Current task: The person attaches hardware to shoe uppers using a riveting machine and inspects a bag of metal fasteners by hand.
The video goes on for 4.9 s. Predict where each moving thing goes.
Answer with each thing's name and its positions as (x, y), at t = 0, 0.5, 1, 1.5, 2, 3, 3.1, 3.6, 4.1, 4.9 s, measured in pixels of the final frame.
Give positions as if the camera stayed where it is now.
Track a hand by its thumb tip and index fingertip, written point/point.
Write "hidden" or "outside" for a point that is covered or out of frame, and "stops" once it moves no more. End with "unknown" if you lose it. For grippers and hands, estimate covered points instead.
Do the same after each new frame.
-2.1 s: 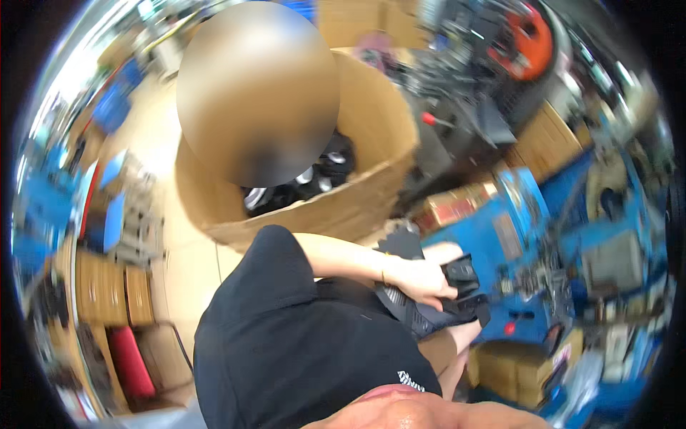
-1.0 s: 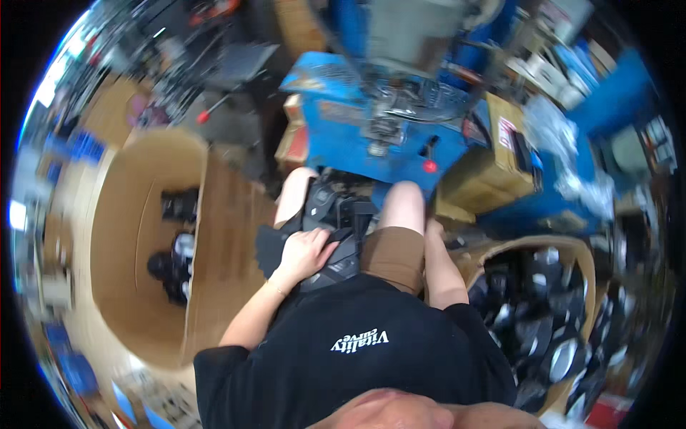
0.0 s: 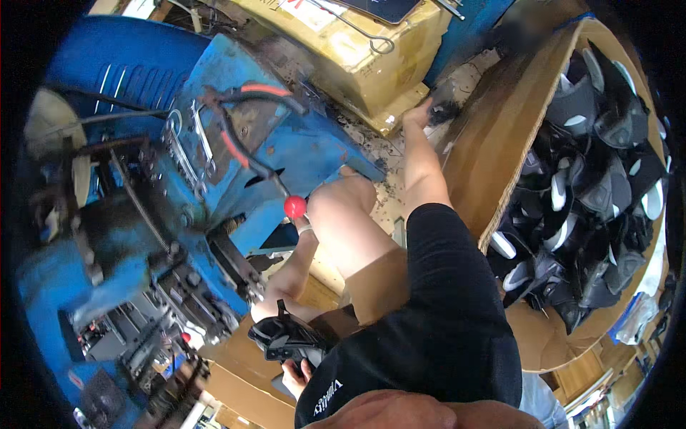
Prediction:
black shoe upper: (289, 341) (294, 339) (304, 316) (325, 383) (290, 401) stops
clear plastic bag of metal fasteners: (443, 109) (442, 97) (434, 92) (347, 136) outside outside outside outside (405, 416) outside
left hand: (302, 360)/(294, 364) (300, 352)/(290, 354) (309, 335)/(299, 330) (324, 340)/(307, 329) (387, 398)/(348, 371) (413, 394)/(442, 367) (429, 387)/(453, 373) (402, 351)/(422, 337) (341, 312)/(372, 277) (335, 290)/(323, 261)
right hand: (414, 107)/(433, 98) (418, 96)/(426, 106) (412, 92)/(413, 95) outside/(364, 7) unknown

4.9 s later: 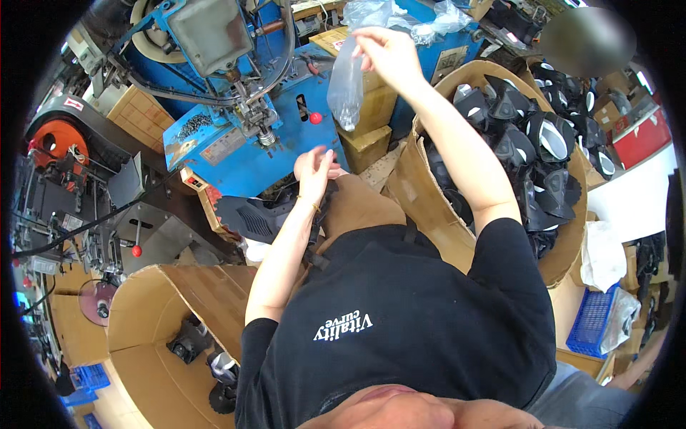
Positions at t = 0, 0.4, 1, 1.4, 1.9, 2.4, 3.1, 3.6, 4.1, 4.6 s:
black shoe upper: (263, 218) (263, 218) (263, 218) (307, 204) (322, 210) (288, 205) (288, 205) (276, 203) (278, 241) (271, 246)
clear plastic bag of metal fasteners: (346, 86) (350, 95) (388, 60) (415, 44) (364, 75) (339, 171) (330, 155) (349, 112) hidden hidden
left hand: (330, 155)/(325, 145) (332, 140)/(339, 129) (355, 114)/(364, 106) (318, 189)/(297, 175) (321, 204)/(303, 164) (313, 200)/(312, 195) (317, 206)/(318, 198) (311, 227)/(293, 218) (339, 231)/(324, 221) (330, 230)/(314, 223)
right hand: (359, 39)/(351, 35) (346, 82)/(343, 57) (419, 111)/(415, 94) (443, 97)/(443, 78) (410, 134)/(401, 114) (469, 123)/(504, 116) (338, 175)/(321, 126) (355, 88)/(357, 82) (283, 112)/(277, 110) (275, 123)/(271, 124)

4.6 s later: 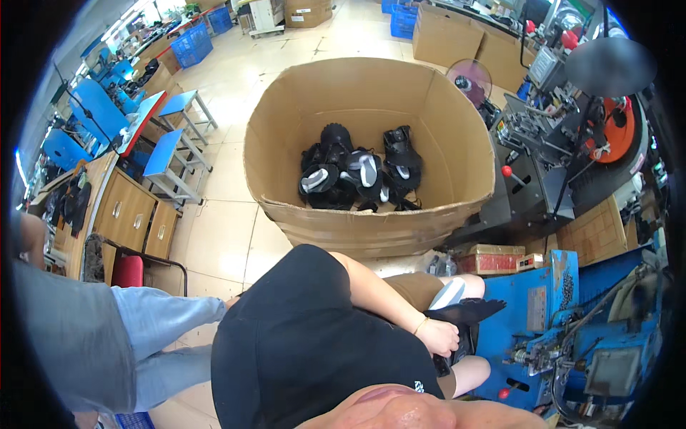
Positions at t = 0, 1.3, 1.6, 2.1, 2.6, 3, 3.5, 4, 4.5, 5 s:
black shoe upper: (459, 327) (468, 342) (473, 363) (471, 336) (487, 361) (495, 364) (464, 367) (488, 370) (496, 379) (523, 367)
large cardboard box with a few shoe uppers: (370, 156) (370, 156) (370, 156) (370, 156) (370, 156) (370, 156) (370, 156) (383, 173) (423, 188) (423, 188)
left hand: (424, 360)/(438, 352) (458, 367)/(463, 344) (469, 367)/(482, 352) (567, 328)/(546, 420) (468, 343)/(483, 337) (473, 355)/(490, 348) (466, 347)/(484, 330) (418, 254)/(423, 247) (482, 356)/(501, 353) (533, 349)/(549, 334)
right hand: (523, 356)/(524, 352) (468, 368)/(481, 357) (456, 376)/(463, 369) (460, 375)/(463, 366) (481, 383)/(488, 378) (480, 386)/(487, 385) (485, 387)/(489, 380) (489, 409)/(500, 401) (492, 402)/(500, 398) (531, 395)/(524, 393)

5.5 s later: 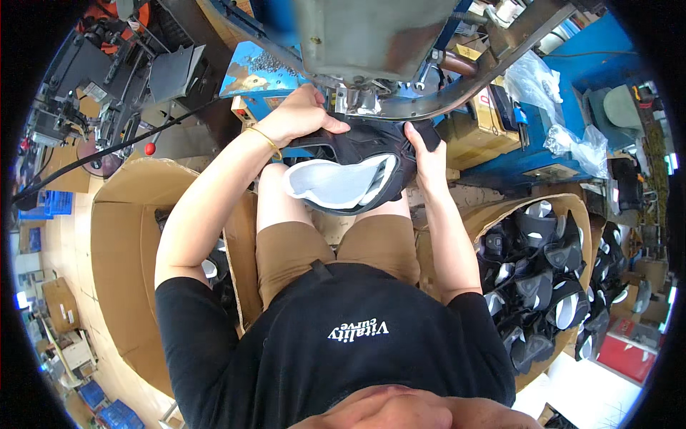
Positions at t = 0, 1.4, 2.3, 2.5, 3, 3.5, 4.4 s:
black shoe upper: (352, 161) (316, 212) (327, 239) stops
left hand: (347, 130)/(323, 108) (290, 185)/(289, 179) (315, 208)/(314, 196) (270, 94)/(269, 87) (280, 79)/(276, 78) (345, 116)/(343, 112) (335, 140)/(329, 129)
right hand: (409, 124)/(405, 125) (354, 191)/(375, 197) (360, 174)/(359, 164) (347, 198)/(348, 190) (371, 204)/(368, 198) (398, 197)/(394, 189) (402, 202)/(399, 191)

